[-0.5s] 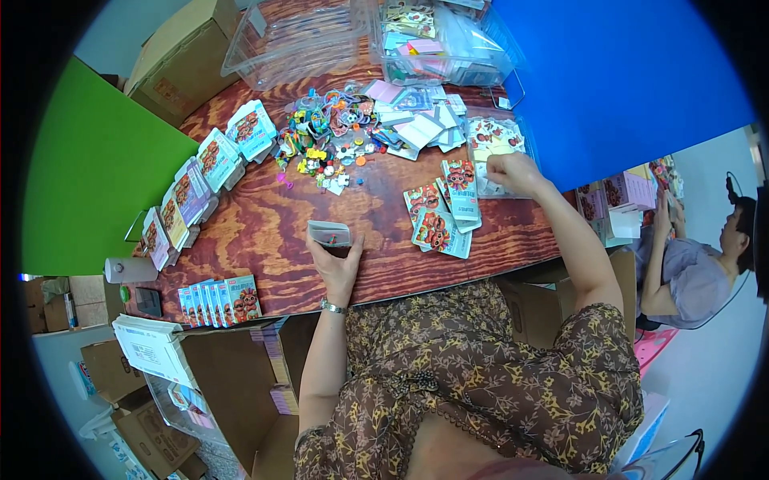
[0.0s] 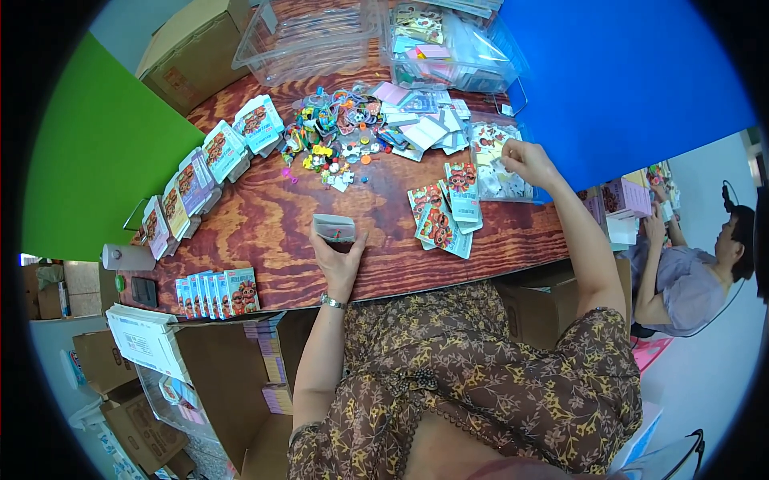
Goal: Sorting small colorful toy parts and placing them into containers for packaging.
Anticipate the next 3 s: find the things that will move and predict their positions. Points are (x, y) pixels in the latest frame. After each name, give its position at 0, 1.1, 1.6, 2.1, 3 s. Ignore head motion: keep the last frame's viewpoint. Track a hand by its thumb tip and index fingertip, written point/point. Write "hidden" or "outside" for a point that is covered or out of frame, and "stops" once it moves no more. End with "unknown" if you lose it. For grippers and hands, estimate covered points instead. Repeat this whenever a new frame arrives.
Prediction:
small printed cardboard box: (334, 229) (352, 223) stops
left hand: (362, 234)/(317, 218) (380, 232)/(329, 210) stops
right hand: (500, 162)/(505, 159) (372, 222)/(353, 220) (365, 224)/(344, 219) (356, 227)/(342, 218) (363, 223)/(354, 218)

